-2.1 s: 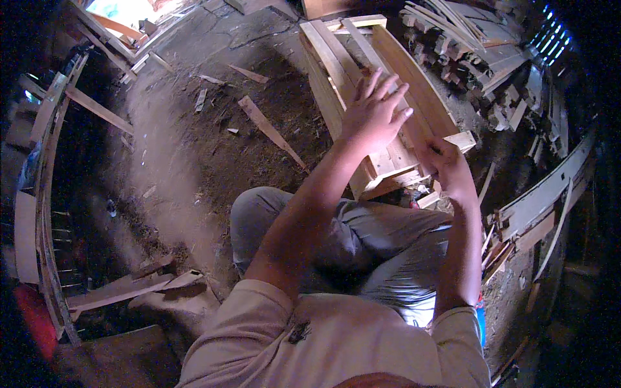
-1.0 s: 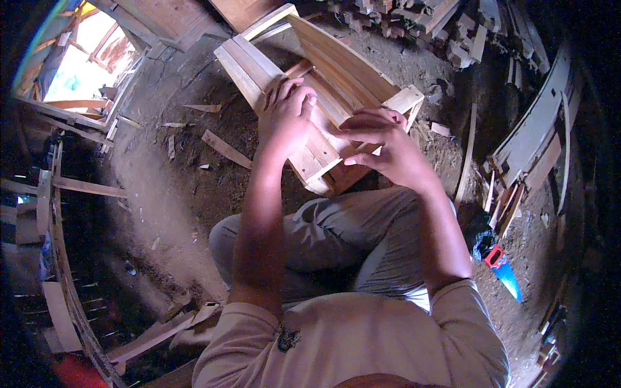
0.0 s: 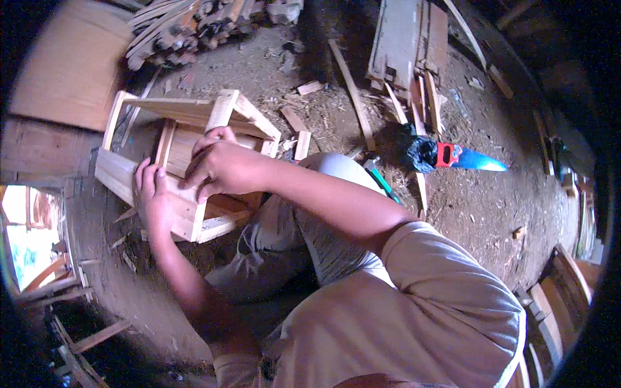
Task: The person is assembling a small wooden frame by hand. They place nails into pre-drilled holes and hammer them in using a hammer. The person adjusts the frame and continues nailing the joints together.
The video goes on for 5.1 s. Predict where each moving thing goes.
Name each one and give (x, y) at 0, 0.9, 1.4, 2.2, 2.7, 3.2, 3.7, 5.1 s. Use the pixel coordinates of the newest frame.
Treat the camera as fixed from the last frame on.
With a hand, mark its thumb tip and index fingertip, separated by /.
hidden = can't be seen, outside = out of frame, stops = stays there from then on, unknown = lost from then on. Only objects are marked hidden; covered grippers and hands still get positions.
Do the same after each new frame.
small metal nail: hidden hidden hidden hidden hidden hidden (197, 150) (194, 180)
left hand: (158, 171)/(156, 168) (152, 172)/(153, 169) (157, 172)/(156, 171) (164, 167)/(161, 161) (170, 163)/(162, 161) stops
right hand: (203, 206)/(188, 191) (195, 205)/(182, 193) (373, 167)/(382, 162) (423, 147)/(422, 148) (429, 140)/(427, 137) (409, 91)/(407, 87) (202, 151)/(197, 149) (204, 180)/(193, 176)

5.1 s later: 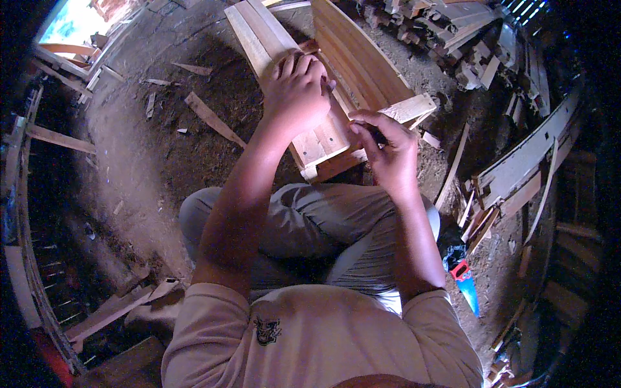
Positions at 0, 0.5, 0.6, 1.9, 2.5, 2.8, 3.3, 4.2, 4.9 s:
narrow wooden slat: (293, 49) (294, 48) (293, 47) (310, 68) (308, 63) (303, 62) stops
green-handled claw hammer: (436, 268) (436, 268) (436, 268) (436, 268) (433, 261) (479, 231) (419, 202) (433, 165) (437, 163)
small metal nail: (350, 121) (345, 114) (346, 112) (335, 117) (344, 116) (346, 116) (353, 117) stops
left hand: (328, 81)/(319, 71) (328, 82)/(320, 72) (326, 78)/(322, 66) (326, 109)/(329, 109) (336, 118)/(336, 115) (336, 116)/(337, 116) (348, 120)/(348, 113) stops
right hand: (358, 131)/(356, 119) (365, 134)/(353, 114) (367, 138)/(352, 114) (421, 264)/(424, 264) (414, 268)/(417, 271) (454, 246)/(452, 244) (444, 219)/(450, 191) stops

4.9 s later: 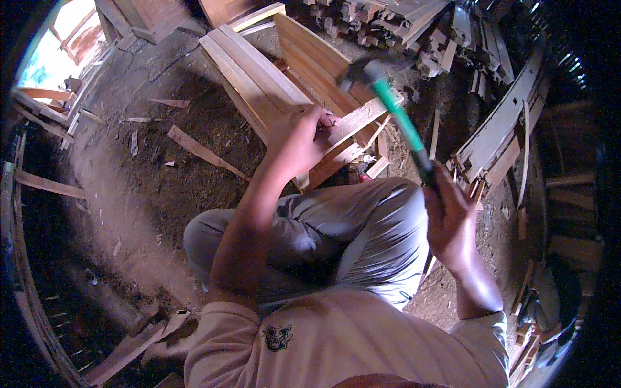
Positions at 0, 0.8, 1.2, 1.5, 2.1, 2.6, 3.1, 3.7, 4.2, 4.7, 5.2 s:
green-handled claw hammer: (403, 120) (391, 134) (421, 125) (426, 143) (395, 139) (426, 112) (445, 99) (435, 106) (394, 145) (442, 106) (438, 116)
left hand: (327, 128)/(329, 121) (327, 132)/(324, 126) (326, 131)/(328, 124) (319, 112)/(327, 102) (326, 102)/(311, 112) (326, 103)/(314, 109) stops
right hand: (430, 191)/(433, 165) (427, 196)/(430, 169) (438, 198)/(447, 174) (441, 210)/(446, 194) (425, 201)/(428, 177) (443, 191)/(449, 163) (445, 191)/(450, 164) (444, 196)/(448, 172) (432, 201)/(433, 175) (451, 191)/(456, 166) (441, 190)/(440, 171)

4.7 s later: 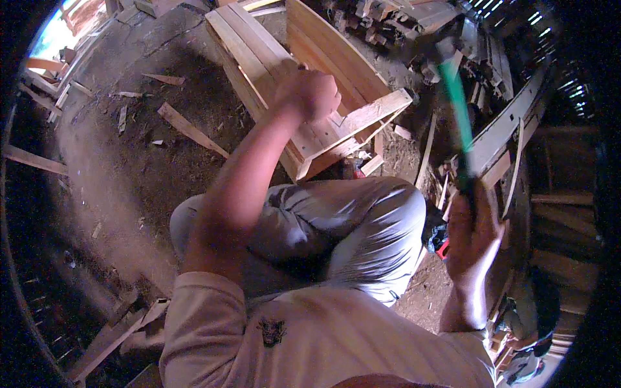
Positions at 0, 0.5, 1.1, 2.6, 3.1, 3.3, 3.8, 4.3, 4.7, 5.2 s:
green-handled claw hammer: (459, 114) (452, 124) (507, 121) (434, 119) (474, 134) (406, 153) (507, 109) (472, 123) (407, 150) (522, 127)
left hand: (331, 96)/(319, 98) (333, 95)/(321, 97) (335, 94)/(324, 99) (335, 94)/(325, 97) (340, 89)/(325, 95) (337, 73)/(320, 76) (319, 76)/(314, 79) (325, 76)/(320, 80) stops
right hand: (457, 197)/(463, 174) (446, 196)/(445, 177) (463, 196)/(465, 176) (448, 197)/(450, 178) (452, 200)/(446, 196) (425, 211)/(427, 214) (477, 183)/(468, 183) (459, 186)/(456, 194) (455, 190)/(453, 193) (477, 188)/(472, 191)

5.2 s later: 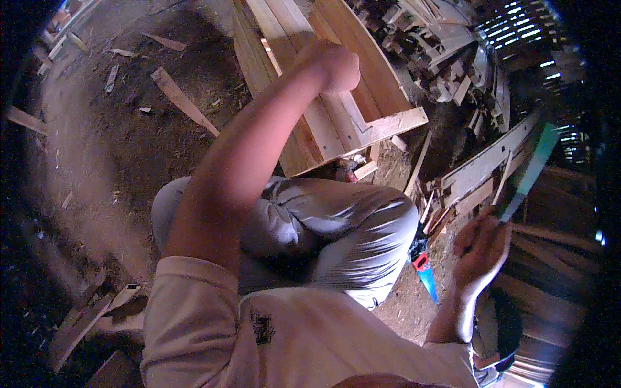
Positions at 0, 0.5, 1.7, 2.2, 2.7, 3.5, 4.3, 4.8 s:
green-handled claw hammer: (530, 175) (539, 198) (460, 152) (541, 184) (444, 154) (533, 174) (419, 183) (419, 164)
left hand: (346, 74)/(338, 76) (350, 72)/(341, 73) (346, 71)/(338, 72) (355, 70)/(339, 72) (354, 69)/(339, 71) (353, 72)/(343, 74) (359, 57)/(342, 59) (312, 140)/(274, 112)
right hand: (481, 218)/(473, 219) (469, 228)/(460, 224) (456, 216)/(453, 213) (482, 224)/(468, 221) (451, 218)/(446, 208) (475, 217)/(465, 221) (409, 241)/(406, 247) (416, 228)/(417, 222)

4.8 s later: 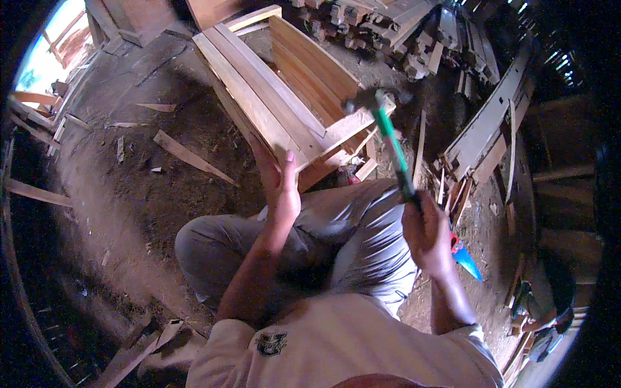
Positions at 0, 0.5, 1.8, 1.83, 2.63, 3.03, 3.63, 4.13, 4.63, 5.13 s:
green-handled claw hammer: (393, 145) (468, 115) (418, 123) (422, 115) (385, 154) (410, 129) (382, 155) (514, 118) (388, 157) (458, 117)
left hand: (290, 156)/(256, 142) (292, 152)/(258, 136) (313, 87)/(293, 93) (314, 87)/(294, 93) (309, 88)/(304, 92) (307, 89)/(303, 91) (310, 91)/(308, 92) (309, 92)/(308, 92) (310, 93)/(310, 93) (314, 93)/(305, 95)
right hand: (409, 209)/(410, 202) (451, 183)/(443, 184) (429, 196)/(428, 192) (427, 196)/(427, 191) (421, 200)/(423, 199) (431, 196)/(433, 194) (423, 205)/(425, 198) (446, 192)/(443, 198) (426, 207)/(425, 204) (437, 192)/(433, 194)

